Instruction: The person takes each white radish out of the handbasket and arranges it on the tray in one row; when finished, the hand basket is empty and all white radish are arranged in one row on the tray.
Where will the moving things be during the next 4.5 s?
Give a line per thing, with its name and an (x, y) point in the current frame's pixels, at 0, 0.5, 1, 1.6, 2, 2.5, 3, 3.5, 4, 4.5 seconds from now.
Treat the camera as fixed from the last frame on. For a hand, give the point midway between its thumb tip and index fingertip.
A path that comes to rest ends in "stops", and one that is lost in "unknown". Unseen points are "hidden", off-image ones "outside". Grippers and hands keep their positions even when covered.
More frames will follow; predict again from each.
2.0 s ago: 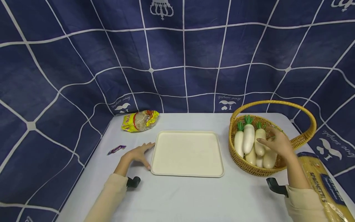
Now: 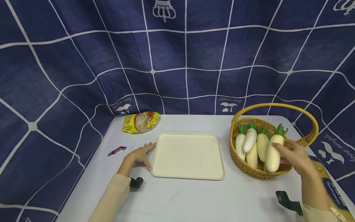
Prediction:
white radish with green top: (274, 152) (262, 162) (245, 173) (229, 173) (218, 167) (205, 158) (194, 149) (183, 145) (173, 148) (169, 151)
right hand: (281, 144) (267, 151) (248, 160) (229, 160) (217, 155) (203, 147) (193, 139) (181, 137) (171, 140) (166, 144)

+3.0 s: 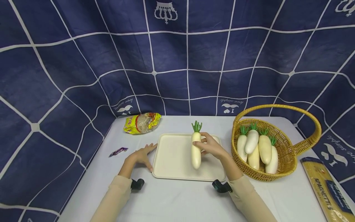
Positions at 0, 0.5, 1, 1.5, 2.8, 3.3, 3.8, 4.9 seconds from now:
white radish with green top: (196, 150) (185, 146) (174, 149) (170, 152) (162, 153) stops
right hand: (195, 140) (182, 138) (172, 141) (168, 145) (166, 146) (164, 147) (162, 147) (156, 149)

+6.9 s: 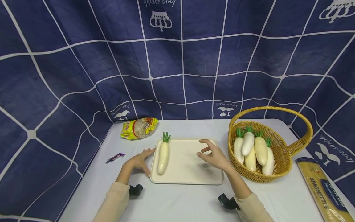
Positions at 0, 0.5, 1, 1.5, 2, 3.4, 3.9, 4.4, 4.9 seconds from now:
white radish with green top: (261, 150) (261, 150) (261, 150) (261, 151) (260, 151) (260, 148) (256, 151) (249, 159) (236, 163)
right hand: (196, 149) (231, 147) (255, 139) (266, 141) (264, 143) (265, 144) (261, 146) (251, 154) (238, 157)

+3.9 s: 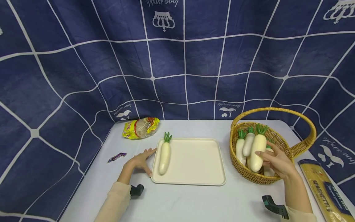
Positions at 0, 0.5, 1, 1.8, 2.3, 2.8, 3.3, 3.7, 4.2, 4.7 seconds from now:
white radish with green top: (258, 152) (251, 160) (238, 164) (213, 160) (201, 156) (192, 155) (187, 157) (184, 158) (181, 158) (177, 159)
right hand: (263, 147) (253, 155) (240, 158) (213, 156) (200, 152) (190, 152) (184, 154) (181, 156) (180, 155) (175, 156)

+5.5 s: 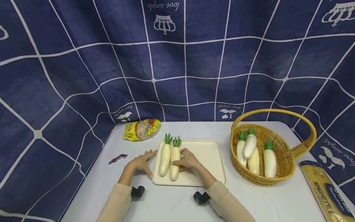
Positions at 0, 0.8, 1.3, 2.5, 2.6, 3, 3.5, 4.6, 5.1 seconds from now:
right hand: (174, 160) (181, 157) (201, 151) (254, 135) (253, 135) (253, 137) (253, 139) (256, 137) (254, 140)

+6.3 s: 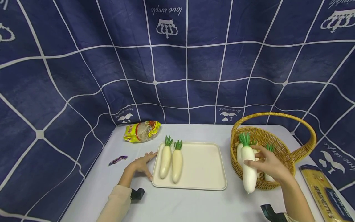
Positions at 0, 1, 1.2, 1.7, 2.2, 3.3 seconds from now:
bright white radish with green top: (249, 168) (230, 174) (226, 172) (214, 167) (204, 165) (191, 167)
right hand: (249, 156) (228, 161) (223, 160) (212, 156) (201, 155) (189, 159)

